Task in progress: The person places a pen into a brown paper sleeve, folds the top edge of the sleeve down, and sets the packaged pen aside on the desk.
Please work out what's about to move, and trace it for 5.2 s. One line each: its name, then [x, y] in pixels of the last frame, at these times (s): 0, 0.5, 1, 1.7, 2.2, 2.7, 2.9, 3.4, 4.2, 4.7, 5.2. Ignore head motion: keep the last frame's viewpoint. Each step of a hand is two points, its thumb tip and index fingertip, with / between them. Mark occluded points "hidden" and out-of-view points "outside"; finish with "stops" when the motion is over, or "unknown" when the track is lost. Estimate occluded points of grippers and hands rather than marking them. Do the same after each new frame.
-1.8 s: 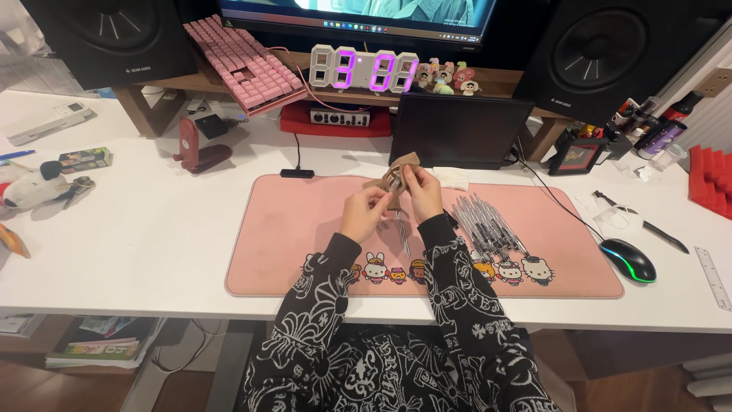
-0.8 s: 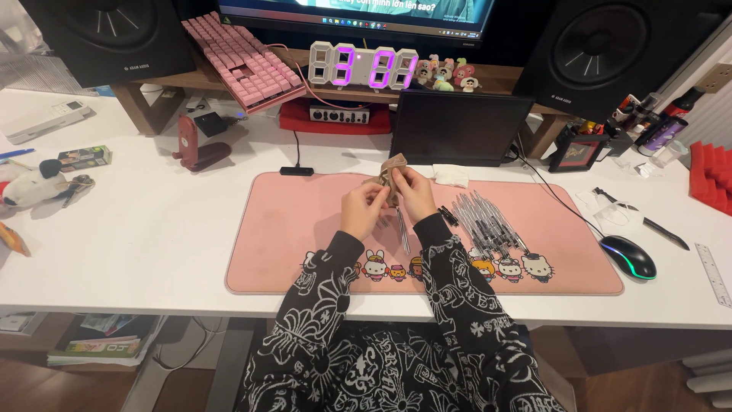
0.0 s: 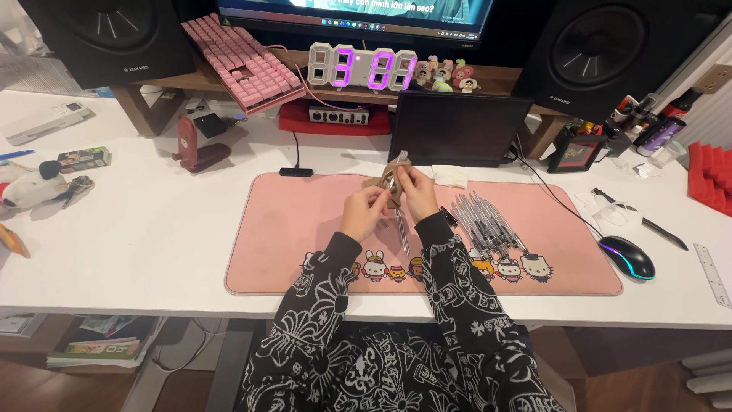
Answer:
clear pen barrel: [391, 179] [390, 178] [400, 185] [400, 187] [394, 188] [402, 189] [398, 188] [379, 164] [373, 163] [380, 162] [363, 172]
left hand: [387, 192]/[391, 199] [387, 192]/[392, 196] [395, 201]/[395, 201] [394, 201]/[393, 200] [393, 198]/[393, 196] [394, 199]/[397, 204] [388, 195]/[392, 197] [368, 179]/[373, 183] [363, 177]/[369, 182] [370, 180]/[374, 179] [349, 168]/[348, 166]
right hand: [400, 168]/[393, 170] [394, 173]/[388, 177] [418, 160]/[411, 158] [420, 159]/[414, 158] [406, 167]/[400, 167] [424, 161]/[421, 157] [424, 161]/[420, 157] [415, 166]/[427, 146] [375, 226]/[379, 220] [392, 190]/[392, 184] [420, 172]/[421, 168]

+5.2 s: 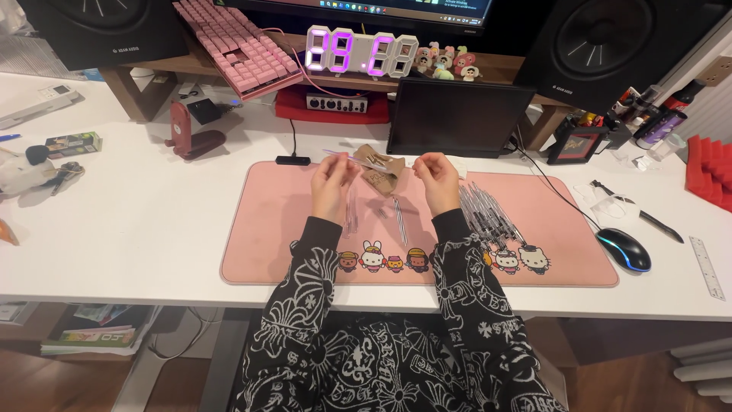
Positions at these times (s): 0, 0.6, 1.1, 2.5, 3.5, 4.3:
clear pen barrel: [359, 160] [362, 160] [364, 161] [401, 175] [401, 175] [383, 184]
left hand: [345, 156]/[344, 154] [343, 156]/[344, 154] [348, 158]/[350, 157] [387, 187]/[387, 183] [395, 196]/[395, 194] [387, 194]/[383, 181]
right hand: [417, 161]/[419, 157] [400, 168]/[401, 162] [399, 170]/[400, 163] [429, 154]/[424, 152] [418, 159]/[415, 147] [401, 192]/[399, 188]

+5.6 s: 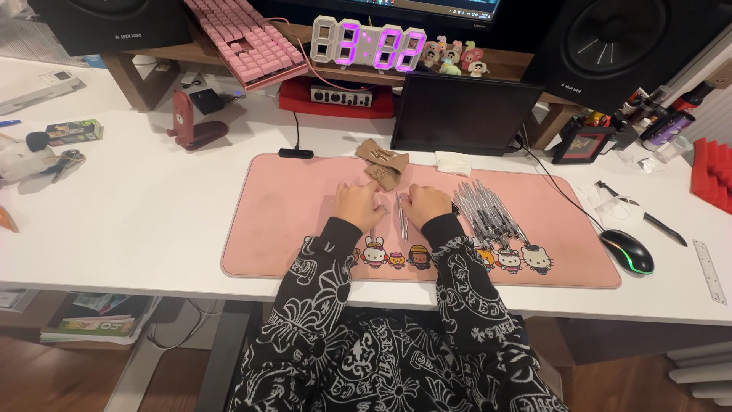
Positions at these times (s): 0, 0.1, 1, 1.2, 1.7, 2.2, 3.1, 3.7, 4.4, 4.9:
brown paper sleeve: [382, 164] [382, 164] [382, 164] [382, 164] [368, 155] [367, 151] [392, 167] [396, 161] stops
thin pen refill: hidden hidden [401, 201] [400, 189] [355, 148] [358, 145] [391, 148] [401, 154] [401, 150] [401, 157]
left hand: [379, 209]/[378, 193] [381, 208]/[378, 193] [406, 189]/[395, 206] [401, 189]/[395, 203] [356, 160]/[367, 172] [359, 158]/[367, 172] [388, 160]/[392, 164] [392, 169]/[395, 170] [388, 168]/[390, 177] [392, 173]/[390, 170]
right hand: [407, 202]/[413, 204] [408, 202]/[414, 203] [406, 173]/[406, 176] [407, 164]/[406, 170] [373, 155]/[383, 153] [363, 156]/[376, 155] [396, 158]/[393, 154] [402, 152]/[397, 156] [391, 155]/[387, 161] [396, 155]/[394, 161]

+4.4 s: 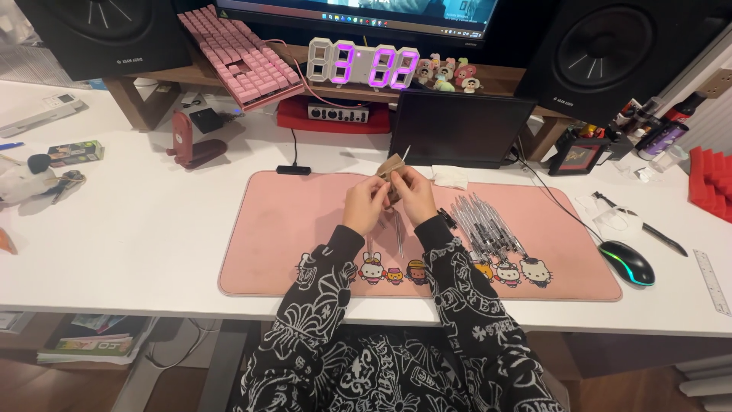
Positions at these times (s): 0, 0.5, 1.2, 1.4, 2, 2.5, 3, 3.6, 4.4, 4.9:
thin pen refill: [399, 167] [400, 173] [401, 174] [398, 183] [360, 170] [363, 168] [398, 174] [402, 171] [403, 175] [405, 177]
left hand: [387, 184]/[389, 193] [391, 189]/[389, 186] [390, 188]/[393, 191] [391, 190]/[394, 193] [375, 173]/[377, 169] [368, 169]/[373, 169] [392, 189]/[395, 188] [393, 192]/[394, 191] stops
right hand: [390, 172]/[386, 178] [395, 172]/[393, 178] [400, 168]/[397, 172] [412, 164]/[406, 167] [396, 173]/[397, 177] [400, 173]/[400, 178] [394, 180]/[393, 181] [395, 177]/[391, 180] [405, 170]/[401, 175] [406, 171]/[401, 175]

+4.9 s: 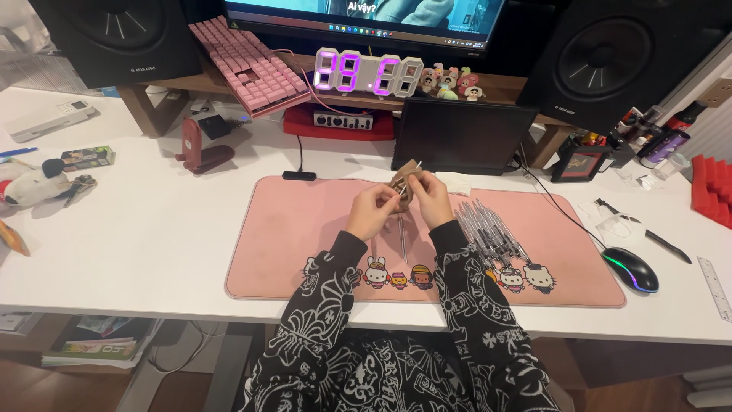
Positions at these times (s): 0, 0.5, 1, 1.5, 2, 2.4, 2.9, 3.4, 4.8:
brown paper sleeve: [403, 181] [403, 183] [417, 186] [388, 184] stops
thin pen refill: [408, 181] [407, 178] [391, 180] [388, 175] [404, 188] [414, 190] [415, 192] [419, 185] [409, 193]
left hand: [400, 200]/[400, 197] [397, 199]/[399, 196] [380, 193]/[383, 188] [380, 193]/[381, 189] [395, 207]/[397, 205] [381, 215]/[371, 214] [382, 217]/[371, 216] [389, 200]/[387, 202] [401, 211]/[403, 210]
right hand: [410, 175]/[405, 179] [403, 180]/[402, 183] [440, 166]/[439, 166] [400, 182]/[395, 172] [409, 181]/[408, 173] [421, 178]/[429, 163] [424, 177]/[432, 162] [433, 173]/[443, 161] [418, 178]/[425, 162]

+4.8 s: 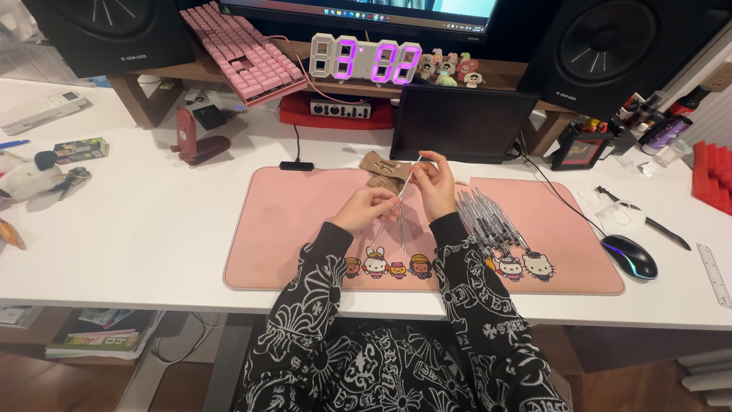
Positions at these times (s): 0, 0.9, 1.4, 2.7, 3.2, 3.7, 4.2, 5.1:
thin pen refill: [407, 182] [387, 206] [384, 205] hidden hidden hidden hidden hidden
left hand: [399, 200]/[401, 199] [392, 190]/[397, 188] [391, 187]/[395, 185] [337, 174]/[331, 172] [323, 193]/[319, 191] stops
right hand: [415, 167]/[423, 150] [398, 176]/[397, 169] [392, 179]/[390, 173] [397, 187]/[406, 193] [448, 192]/[452, 190] [442, 207]/[448, 203] [435, 211]/[440, 205] [451, 213]/[449, 209]

